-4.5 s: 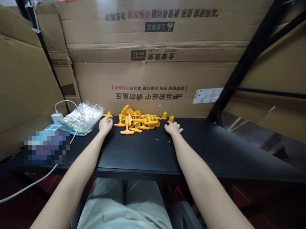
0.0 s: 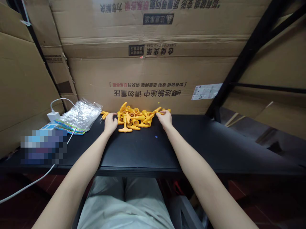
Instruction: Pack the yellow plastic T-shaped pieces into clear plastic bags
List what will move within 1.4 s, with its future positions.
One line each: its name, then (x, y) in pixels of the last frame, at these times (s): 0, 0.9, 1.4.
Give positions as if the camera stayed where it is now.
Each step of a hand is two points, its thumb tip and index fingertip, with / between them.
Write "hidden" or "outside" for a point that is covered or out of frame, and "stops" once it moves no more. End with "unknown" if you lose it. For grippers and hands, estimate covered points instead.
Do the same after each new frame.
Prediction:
yellow plastic T-shaped piece: (155, 112) (131, 116) (133, 118)
left hand: (115, 119)/(117, 115) (121, 117)/(123, 111) (125, 121)/(127, 115)
right hand: (156, 113)/(158, 112) (134, 120)/(131, 113) (139, 119)/(137, 116)

